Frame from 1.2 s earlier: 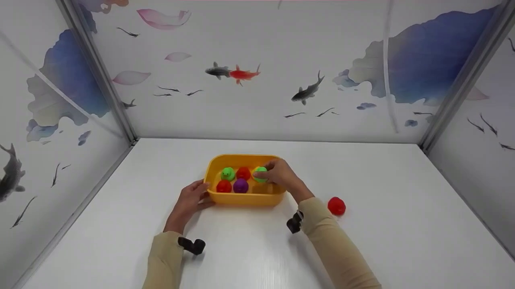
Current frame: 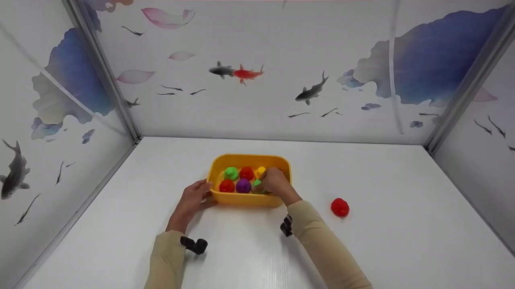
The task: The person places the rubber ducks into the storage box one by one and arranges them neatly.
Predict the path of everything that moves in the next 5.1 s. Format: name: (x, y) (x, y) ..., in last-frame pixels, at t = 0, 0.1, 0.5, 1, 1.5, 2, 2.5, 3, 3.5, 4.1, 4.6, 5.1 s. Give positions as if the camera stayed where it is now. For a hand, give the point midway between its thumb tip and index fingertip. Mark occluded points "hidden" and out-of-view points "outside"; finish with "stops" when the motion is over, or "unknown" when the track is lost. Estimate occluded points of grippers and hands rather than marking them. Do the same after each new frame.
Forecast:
red rubber duck: (340, 208) (340, 208) (340, 208) (340, 208) (340, 208) (340, 208) (339, 207) (339, 207) (339, 207) (336, 198) (325, 191) (314, 184)
right hand: (259, 187) (260, 187) (263, 183) (282, 179) (311, 180) (337, 190) (343, 201) (343, 205) (342, 205) (339, 196) (327, 189) (317, 181)

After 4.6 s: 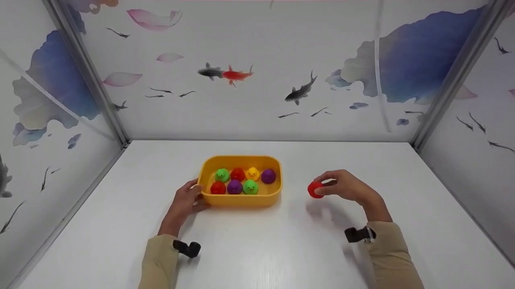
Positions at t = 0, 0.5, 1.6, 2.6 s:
red rubber duck: (315, 189) (305, 182) (269, 177) (267, 187)
right hand: (318, 187) (308, 180) (273, 175) (270, 184)

